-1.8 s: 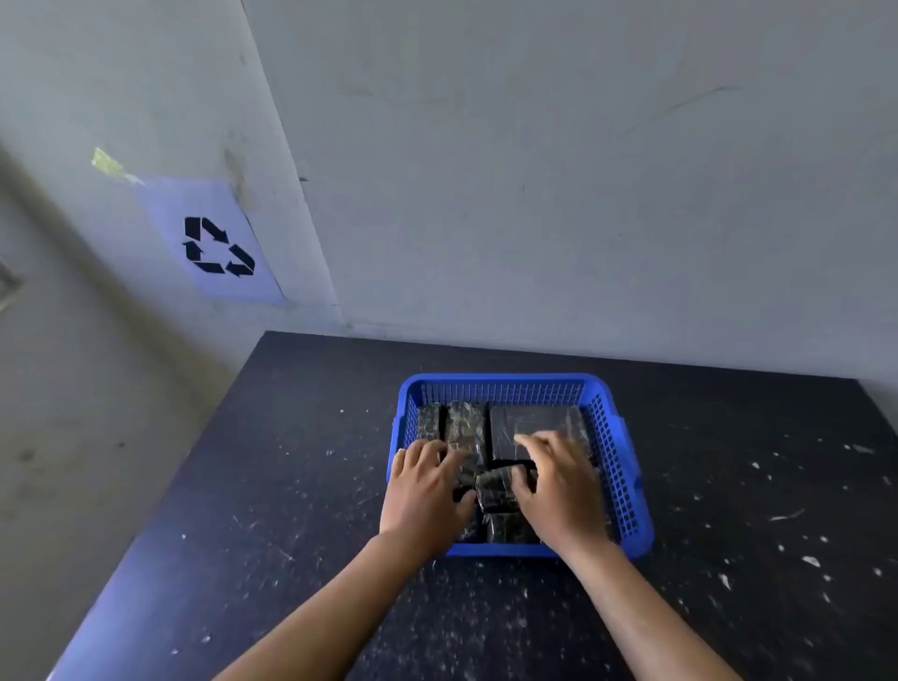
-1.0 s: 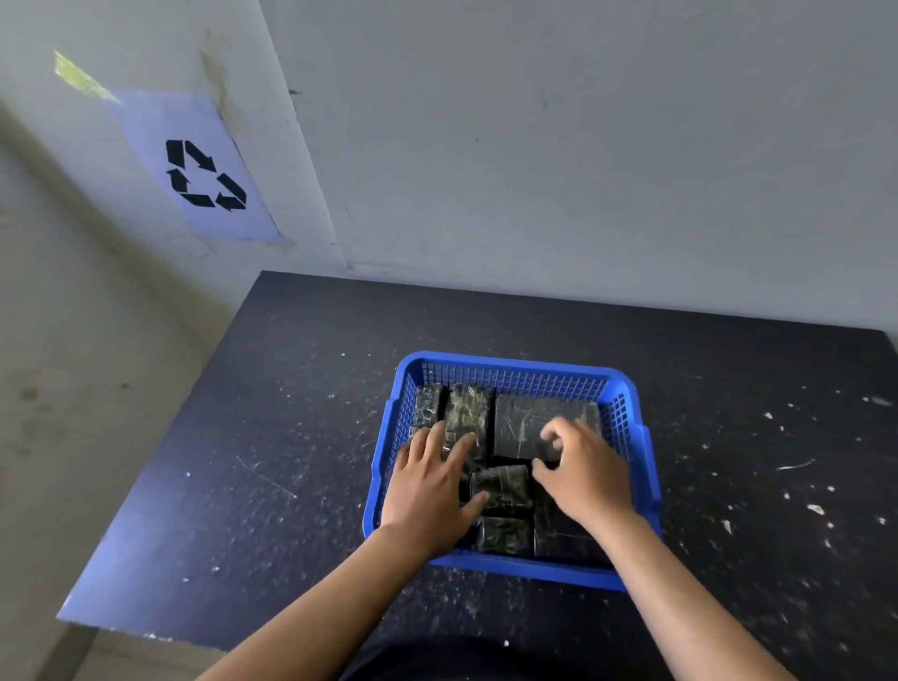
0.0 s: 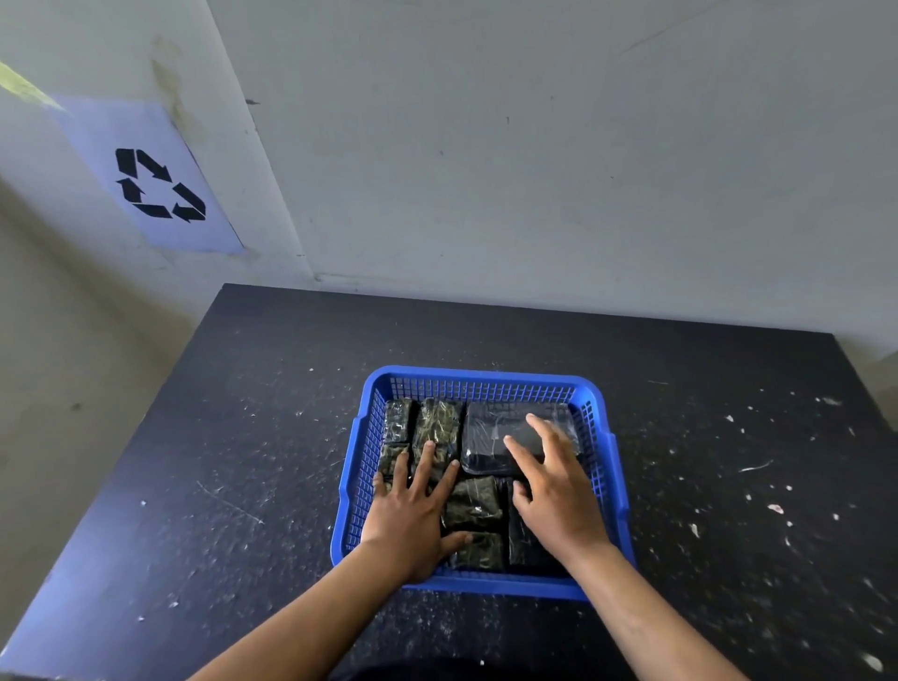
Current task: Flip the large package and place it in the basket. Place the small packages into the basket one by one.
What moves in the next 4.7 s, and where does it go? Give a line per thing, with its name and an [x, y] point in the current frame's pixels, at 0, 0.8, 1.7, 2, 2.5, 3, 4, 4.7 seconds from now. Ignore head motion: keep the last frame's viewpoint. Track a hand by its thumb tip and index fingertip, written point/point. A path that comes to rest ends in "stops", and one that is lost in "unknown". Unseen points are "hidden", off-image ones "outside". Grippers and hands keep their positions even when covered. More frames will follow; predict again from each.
large flat black wrapped package: [516, 435] [503, 412] [506, 436] [519, 435] stops
square black wrapped package: [530, 542] [530, 542] [530, 542] [531, 519] [548, 495] [552, 503] stops
small olive-black wrapped package: [476, 498] [476, 498] [476, 498] [476, 498] [476, 498] [476, 498] [496, 484] [495, 479]
left hand: [471, 532]/[454, 458] [465, 418]/[471, 416] [459, 501]/[454, 452] [459, 501]/[474, 447] [477, 515]/[475, 451] [477, 515]/[475, 451] [469, 503]/[469, 475] [476, 490]/[467, 455]
right hand: [527, 484]/[516, 442] [532, 412]/[530, 402] [538, 443]/[519, 426] [505, 493]/[532, 485] [526, 508]/[530, 491] [579, 495]/[592, 466] [525, 468]/[526, 474] [487, 515]/[486, 455]

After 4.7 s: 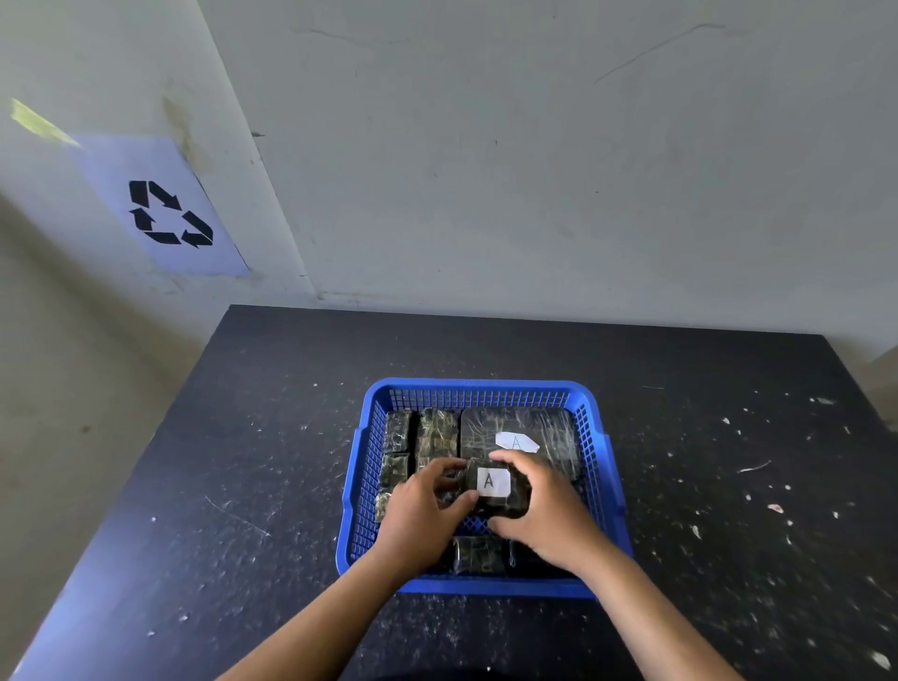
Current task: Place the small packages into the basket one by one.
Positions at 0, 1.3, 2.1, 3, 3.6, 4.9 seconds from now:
small olive-black wrapped package: [495, 484] [482, 499] stops
long black wrapped package: [438, 437] [438, 437] [438, 437] [438, 437] [438, 437] [411, 447]
left hand: [477, 495]/[468, 461] [449, 535]/[452, 481] [439, 534]/[455, 538] [458, 548]/[467, 518] [442, 539]/[463, 518] [423, 532]/[417, 488]
right hand: [489, 520]/[486, 460] [488, 551]/[487, 533] [469, 560]/[480, 543] [482, 560]/[486, 534] [489, 542]/[507, 540] [438, 455]/[421, 423]

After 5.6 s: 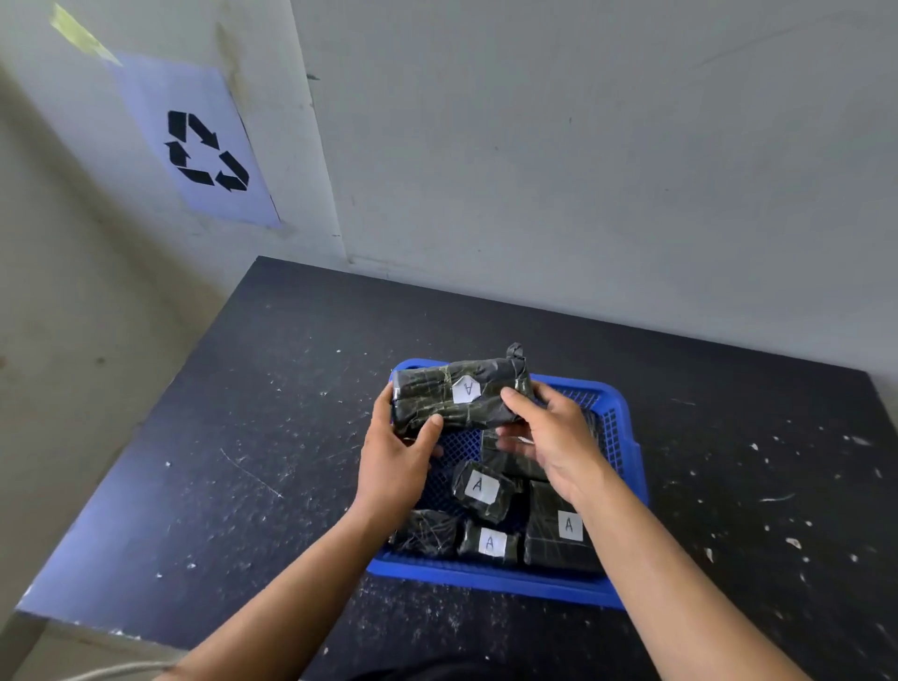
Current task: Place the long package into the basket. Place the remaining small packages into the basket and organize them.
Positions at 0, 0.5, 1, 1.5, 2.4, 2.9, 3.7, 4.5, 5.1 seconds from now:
long black wrapped package: [460, 393] [434, 401] [448, 409] [476, 391] [444, 429] [427, 424] stops
small oblong wrapped package: [423, 408] [423, 408] [423, 408] [423, 408] [423, 408] [424, 399] [424, 381] [445, 411] [420, 430]
left hand: [436, 418]/[406, 381] [401, 418]/[380, 393] [400, 412]/[403, 372] [444, 435]/[429, 424] [410, 441]/[418, 404] [413, 421]/[420, 418] [418, 394]/[420, 359] [435, 420]/[436, 390] [409, 437]/[398, 383]
right hand: [502, 393]/[501, 391] [475, 504]/[446, 466] [482, 419]/[495, 388] [494, 384]/[507, 382] [476, 430]/[481, 391] [436, 477]/[440, 454] [463, 419]/[464, 402] [434, 407]/[456, 389] [411, 452]/[416, 402]

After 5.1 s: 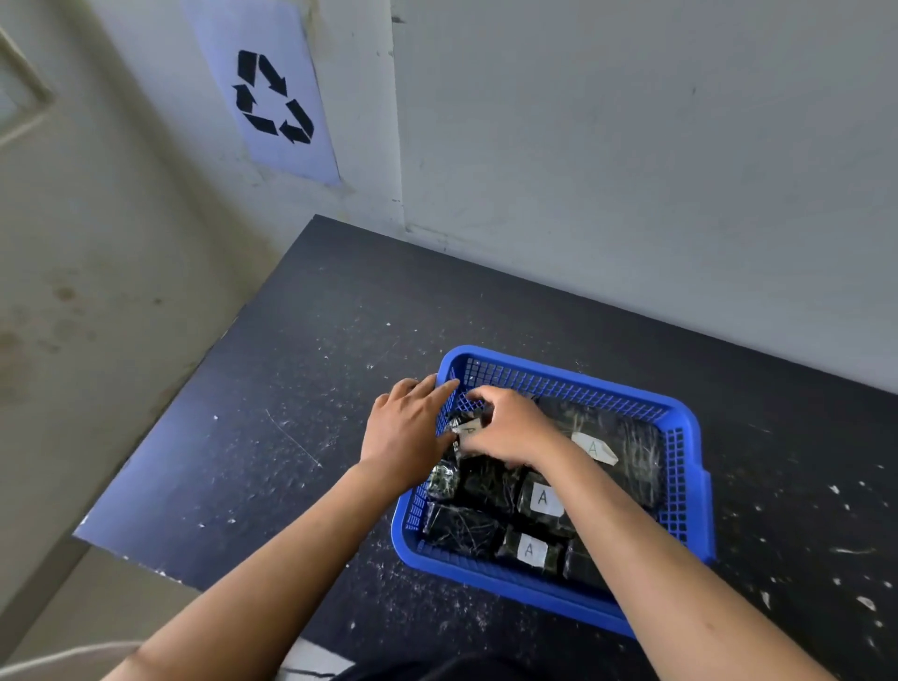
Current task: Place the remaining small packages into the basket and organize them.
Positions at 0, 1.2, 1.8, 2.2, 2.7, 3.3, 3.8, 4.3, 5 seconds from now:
small oblong wrapped package: [469, 423] [467, 404] stops
tiny cube wrapped package: [458, 445] [458, 445] [459, 446] [457, 438] [489, 410] [500, 416] [453, 442] stops
left hand: [457, 428]/[451, 370] [438, 420]/[447, 408] [436, 423]/[446, 410] [435, 425]/[446, 410] [465, 440]/[475, 385] [466, 464]/[456, 397] [432, 485]/[440, 455] [436, 472]/[445, 457] [435, 468]/[440, 467]
right hand: [459, 445]/[466, 392] [483, 400]/[474, 408] [458, 466]/[461, 435] [460, 468]/[464, 435] [496, 415]/[497, 423] [496, 420]/[514, 416] [468, 434]/[467, 427] [469, 463]/[470, 437] [487, 489]/[498, 448]

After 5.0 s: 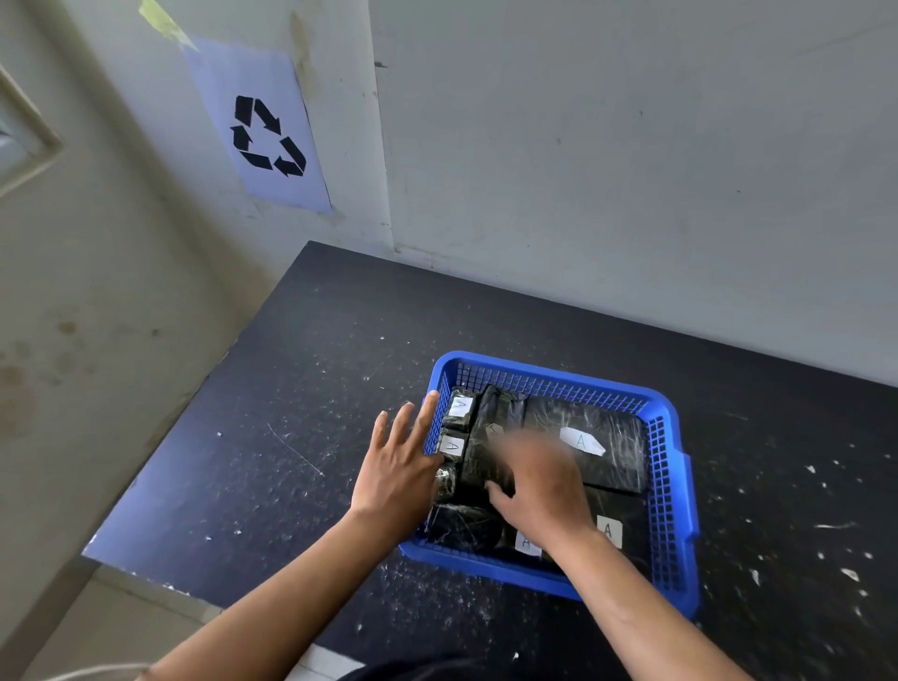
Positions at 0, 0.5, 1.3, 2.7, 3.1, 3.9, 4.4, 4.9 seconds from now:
tiny shiny cube wrapped package: [445, 480] [445, 480] [445, 480] [467, 437] [440, 482] stops
medium rectangular black wrapped package: [464, 527] [464, 527] [441, 440] [355, 470] [355, 470] [355, 470] [374, 473] [431, 428]
left hand: [432, 466]/[437, 466] [427, 486]/[440, 456] [426, 434]/[437, 426] [481, 457]/[461, 395] [425, 479]/[435, 434] [411, 470]/[399, 416] [386, 486]/[367, 429] [426, 459]/[426, 400]
right hand: [483, 484]/[491, 445] [452, 501]/[454, 478] [479, 456]/[483, 427] [469, 428]/[467, 442] [438, 464]/[468, 489] [454, 491]/[451, 482] [460, 481]/[463, 473] [426, 418]/[425, 382]

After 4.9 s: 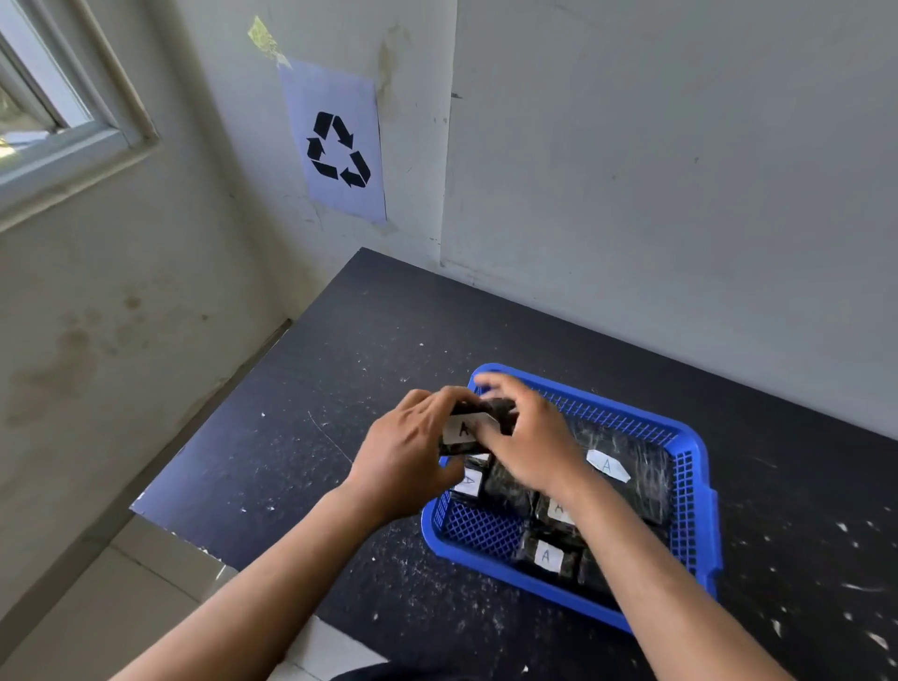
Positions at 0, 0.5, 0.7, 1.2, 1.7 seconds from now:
medium rectangular black wrapped package: [473, 427] [495, 523] [479, 528] [477, 526] [483, 529]
left hand: [464, 456]/[471, 400] [457, 490]/[469, 462] [457, 489]/[473, 462] [476, 502]/[468, 498] [476, 517]/[496, 469]
right hand: [468, 417]/[470, 384] [499, 515]/[502, 509] [489, 513]/[490, 512] [484, 513]/[484, 514] [563, 542]/[564, 519]

